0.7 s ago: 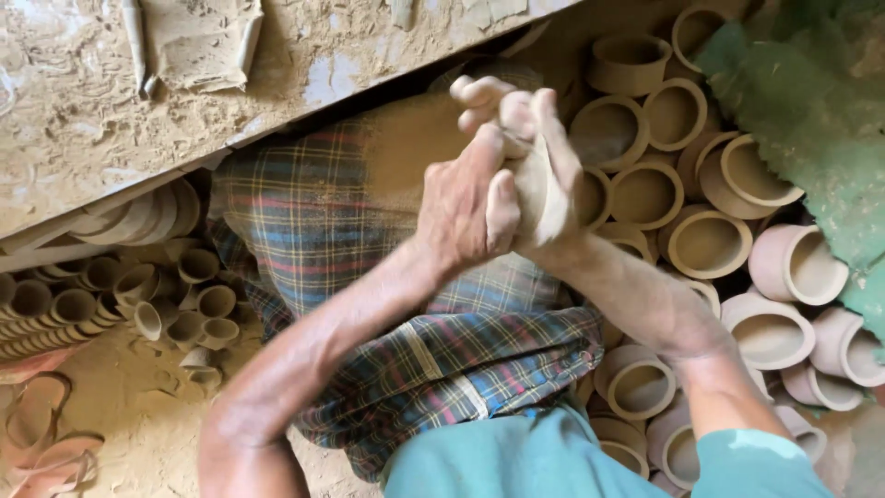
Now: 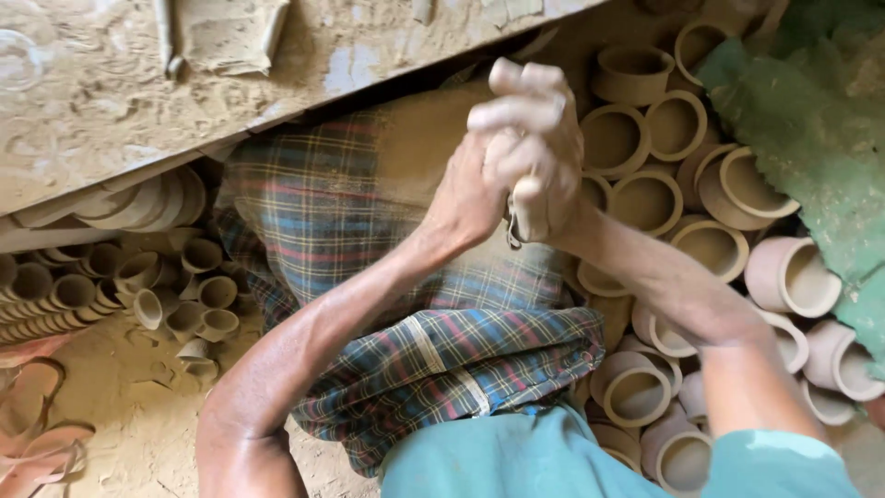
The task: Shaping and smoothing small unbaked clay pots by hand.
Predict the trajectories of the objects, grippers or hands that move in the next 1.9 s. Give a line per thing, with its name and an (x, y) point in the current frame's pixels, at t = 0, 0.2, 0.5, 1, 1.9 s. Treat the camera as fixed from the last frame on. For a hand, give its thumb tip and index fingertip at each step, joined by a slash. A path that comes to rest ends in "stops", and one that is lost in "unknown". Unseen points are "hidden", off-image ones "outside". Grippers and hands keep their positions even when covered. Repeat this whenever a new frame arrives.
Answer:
lump of soft grey clay: (527, 205) (555, 180) (547, 173) (522, 193) (531, 203)
left hand: (517, 143)/(519, 146) (529, 141)/(530, 132) (522, 110)/(506, 86) (504, 120)/(507, 117) (534, 150)/(525, 134)
right hand: (534, 154)/(522, 148) (568, 108)/(522, 126) (559, 83)/(507, 108) (524, 161)/(500, 152) (538, 100)/(517, 92)

